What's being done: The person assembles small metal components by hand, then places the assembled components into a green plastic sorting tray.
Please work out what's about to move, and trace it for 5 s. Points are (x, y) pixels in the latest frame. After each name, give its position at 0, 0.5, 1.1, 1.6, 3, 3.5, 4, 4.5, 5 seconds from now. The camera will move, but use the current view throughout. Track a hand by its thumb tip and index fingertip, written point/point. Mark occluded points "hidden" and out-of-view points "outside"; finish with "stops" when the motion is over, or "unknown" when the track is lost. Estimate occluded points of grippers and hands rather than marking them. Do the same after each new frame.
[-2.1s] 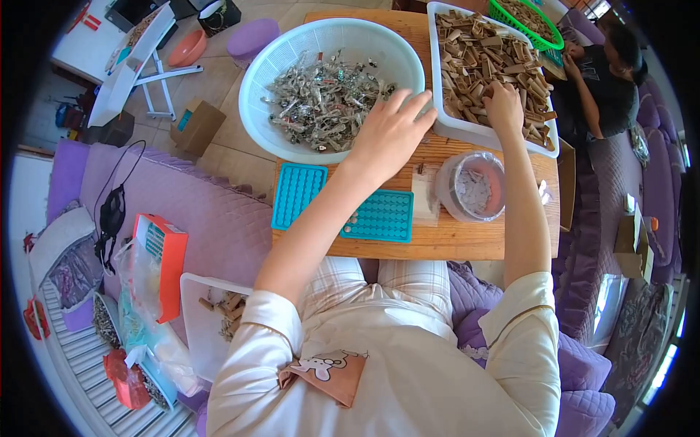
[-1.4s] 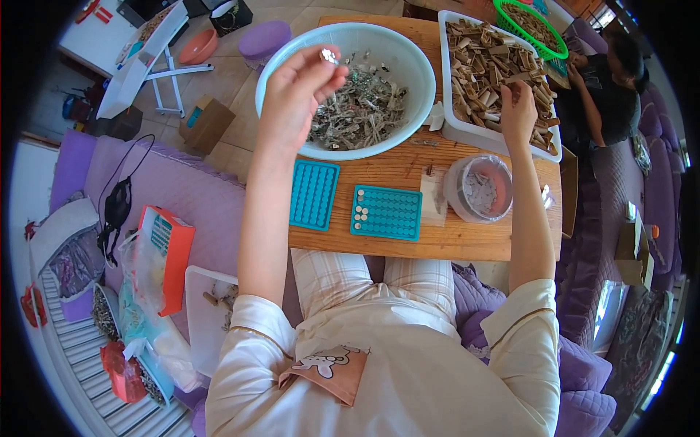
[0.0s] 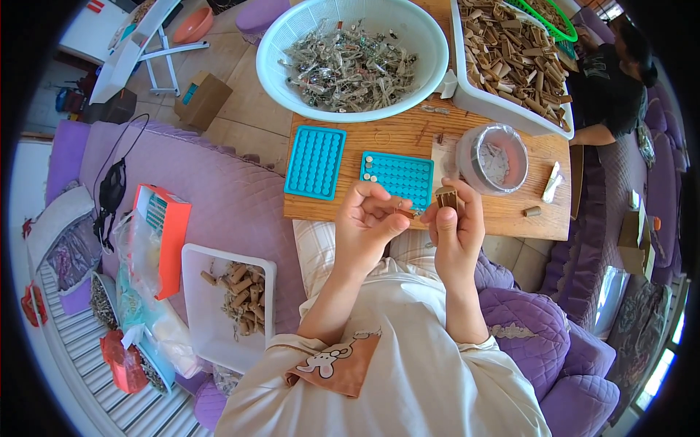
coiled wire light string with circuit piece: (404, 212) (414, 215) (412, 212) (409, 203) (368, 195) (367, 201) (379, 221) (363, 219) (339, 218)
brown cork-shaped casing half: (447, 198) (457, 225) (420, 205) (411, 203) (374, 200) (373, 204) (376, 219) (363, 219) (342, 224)
left hand: (404, 220)/(383, 196) (411, 221)/(394, 196) (413, 217)/(392, 199) (414, 208)/(396, 182) (361, 196)/(373, 183) (367, 205)/(371, 188) (387, 230)/(377, 200) (370, 223)/(362, 205) (337, 218)/(340, 202)
right hand: (440, 205)/(442, 185) (454, 240)/(468, 206) (426, 210)/(421, 198) (418, 218)/(413, 197) (406, 217)/(404, 192) (404, 222)/(401, 194) (397, 228)/(397, 195) (366, 227)/(367, 212) (379, 179)/(376, 153)

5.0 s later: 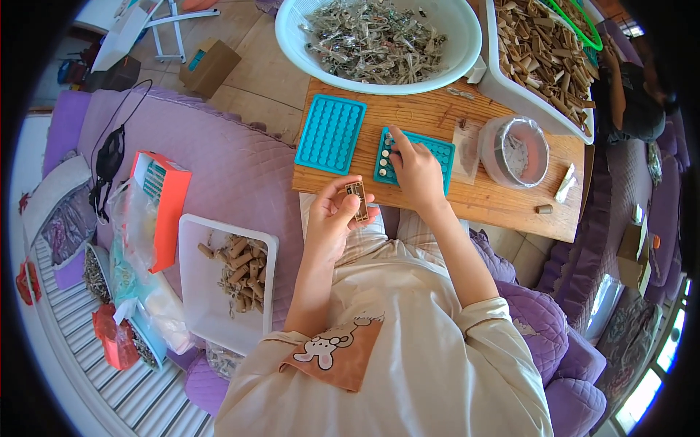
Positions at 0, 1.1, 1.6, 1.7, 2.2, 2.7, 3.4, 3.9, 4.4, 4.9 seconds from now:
brown cork-shaped casing half: (357, 201) (360, 201) (363, 199) (367, 199) (374, 194) (370, 202) (382, 195) (402, 195) (425, 212) (407, 217)
silver button battery: (392, 163) (392, 163) hidden hidden hidden hidden (402, 164) (405, 193) hidden hidden
left hand: (353, 194)/(356, 178) (359, 196)/(364, 181) (362, 198)/(365, 179) (366, 199)/(368, 180) (379, 199)/(381, 177) (371, 195)/(377, 184) (383, 192)/(385, 177) (405, 201)/(407, 184) (429, 218)/(436, 203) (407, 210)/(418, 201)
right hand: (396, 158)/(396, 130) (395, 167)/(397, 148) (384, 188)/(387, 178) (382, 193)/(385, 183) (389, 195)/(390, 189) (399, 148)/(397, 139) (407, 165)/(410, 158) (418, 199)/(421, 194) (443, 196)/(437, 174) (532, 82)/(532, 78)

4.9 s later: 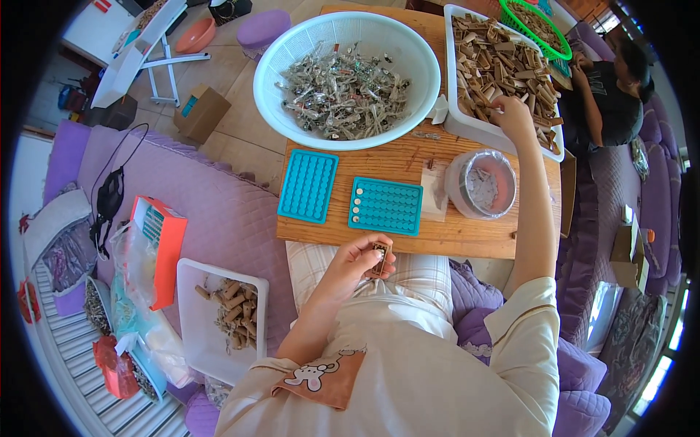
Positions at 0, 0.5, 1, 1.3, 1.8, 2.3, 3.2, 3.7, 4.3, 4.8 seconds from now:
coiled wire light string with circuit piece: hidden (376, 276) (376, 280) (374, 281) hidden hidden (336, 217) (369, 204) hidden hidden
brown cork-shaped casing half: (378, 259) (375, 250) (377, 252) (371, 254) (366, 248) (355, 231) (376, 240) (379, 251) (385, 234) (360, 226)
brown cork-shaped cover half: hidden hidden hidden (509, 89) (517, 102) (494, 130) (389, 240) (381, 245) (390, 230) (364, 223)
left hand: (378, 252)/(388, 243) (375, 243)/(383, 228) (376, 246)/(381, 230) (370, 248)/(375, 232) (361, 242)/(369, 227) (344, 230)/(349, 209) (381, 255)/(376, 221) (392, 266)/(396, 229) (366, 239)/(404, 217) (344, 230)/(367, 210)
right hand: (497, 111)/(498, 106) (494, 115)/(497, 112) (492, 107)/(497, 95) (508, 90)/(514, 84) (522, 99)/(516, 91) (489, 143)/(487, 128) (386, 254)/(393, 234) (370, 267)/(383, 248) (385, 252)/(391, 238) (470, 200)/(472, 191)

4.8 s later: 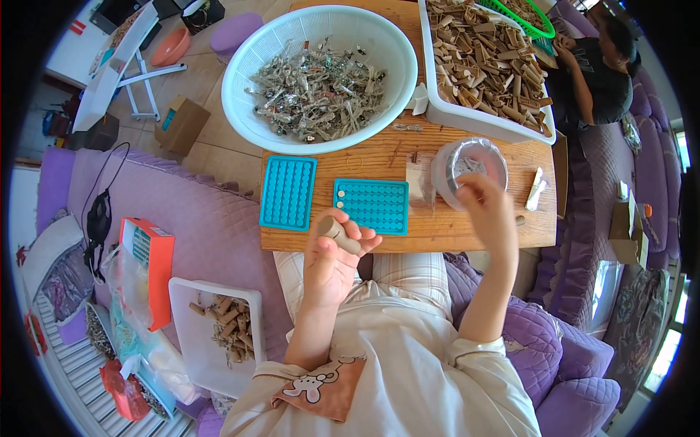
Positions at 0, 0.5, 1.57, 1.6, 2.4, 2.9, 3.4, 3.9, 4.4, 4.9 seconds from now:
coiled wire light string with circuit piece: hidden hidden hidden hidden (330, 214) (373, 296) (370, 292) (377, 293) hidden hidden
brown cork-shaped casing half: (339, 237) (344, 235) (346, 234) (345, 234) (348, 234) (369, 252) (367, 257) (374, 254) (358, 245) (346, 238)
brown cork-shaped cover half: (343, 233) (349, 231) (350, 229) (350, 229) (352, 230) (375, 249) (371, 257) (377, 253) (362, 243) (350, 234)
small clear plastic tab: hidden hidden hidden hidden (466, 156) (397, 221) (374, 235) hidden hidden hidden
left hand: (322, 244)/(346, 218) (334, 238)/(350, 216) (336, 229)/(350, 217) (335, 229)/(350, 217) (341, 239)/(357, 215) (350, 240)/(371, 221) (352, 242)/(380, 231) (362, 235)/(384, 224) (345, 230)/(367, 217) (362, 252)/(348, 220)
right hand: (459, 195)/(460, 185) (467, 182)/(469, 173) (473, 168)/(472, 163) (470, 172)/(470, 167) (487, 165)/(480, 158) (416, 235)/(412, 225) (395, 249)/(388, 240) (391, 246)/(384, 235) (375, 232)/(371, 225) (372, 245)/(372, 213)

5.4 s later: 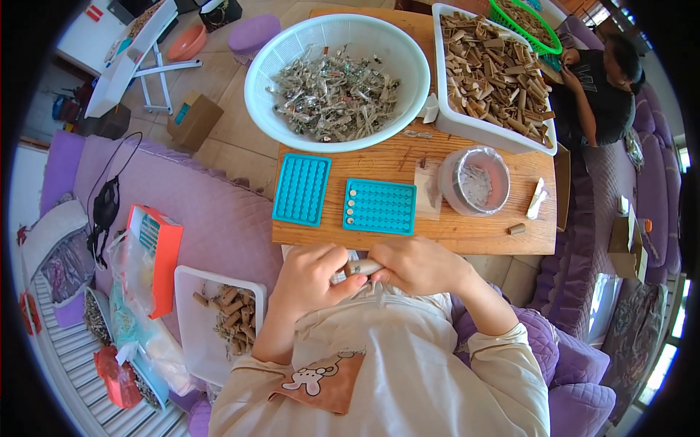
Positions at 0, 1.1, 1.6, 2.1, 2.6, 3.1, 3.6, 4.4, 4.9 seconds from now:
brown cork-shaped casing half: hidden (481, 95) (505, 113) (523, 210) (502, 195) (511, 198) (523, 200) (390, 208) (381, 225)
coiled wire light string with circuit piece: hidden hidden (339, 100) (338, 40) (342, 14) (321, 47) (396, 123) (381, 215) (374, 228)
left hand: (365, 276)/(339, 269) (214, 293)/(204, 293) (334, 106)/(332, 100) (340, 50)/(336, 46) outside (317, 51)/(320, 54) (366, 132)/(362, 122) (381, 221)/(366, 207) (372, 237)/(387, 201)
right hand: (377, 277)/(384, 262) (482, 108)/(482, 96) (501, 117)/(504, 116) (529, 212)/(526, 206) (509, 199)/(503, 194) unknown

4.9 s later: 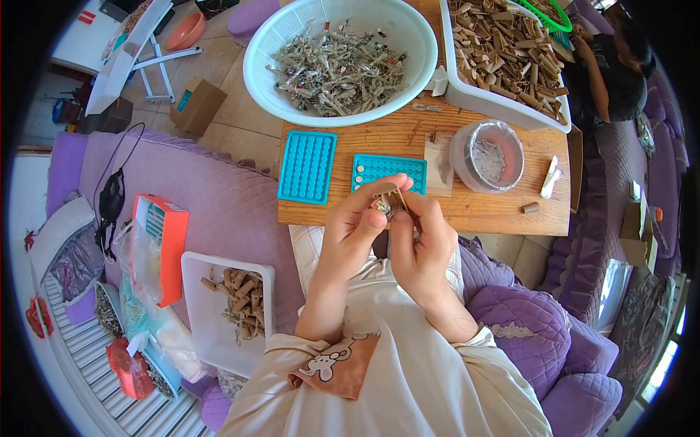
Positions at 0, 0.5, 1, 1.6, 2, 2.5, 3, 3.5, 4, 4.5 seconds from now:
brown cork-shaped casing half: (389, 202) (376, 202) (381, 209) (356, 206) (345, 208) (349, 210) (371, 207) (325, 195) (333, 200) (340, 203)
coiled wire light string with circuit piece: (382, 205) (376, 209) (383, 214) (350, 205) (337, 202) (342, 207) (375, 210) (323, 190) (330, 195) (336, 194)
silver button battery: (361, 168) (361, 168) (361, 168) (361, 168) (361, 168) (361, 168) (361, 168) (361, 168) (350, 178) (336, 190)
left hand: (379, 215)/(395, 177) (381, 218)/(389, 187) (381, 233)/(396, 201) (355, 211)/(357, 186) (321, 208)/(347, 188) (337, 218)/(347, 188) (383, 220)/(372, 187) (324, 192)/(325, 173) (329, 198)/(332, 176) (341, 198)/(344, 180)
right hand: (399, 209)/(402, 198) (388, 213)/(388, 199) (395, 213)/(372, 214) (385, 212)/(391, 188) (377, 224)/(381, 196) (386, 225)/(387, 199) (384, 217)/(384, 191) (396, 159)/(395, 151) (369, 170)/(361, 156) (351, 197)/(347, 186)

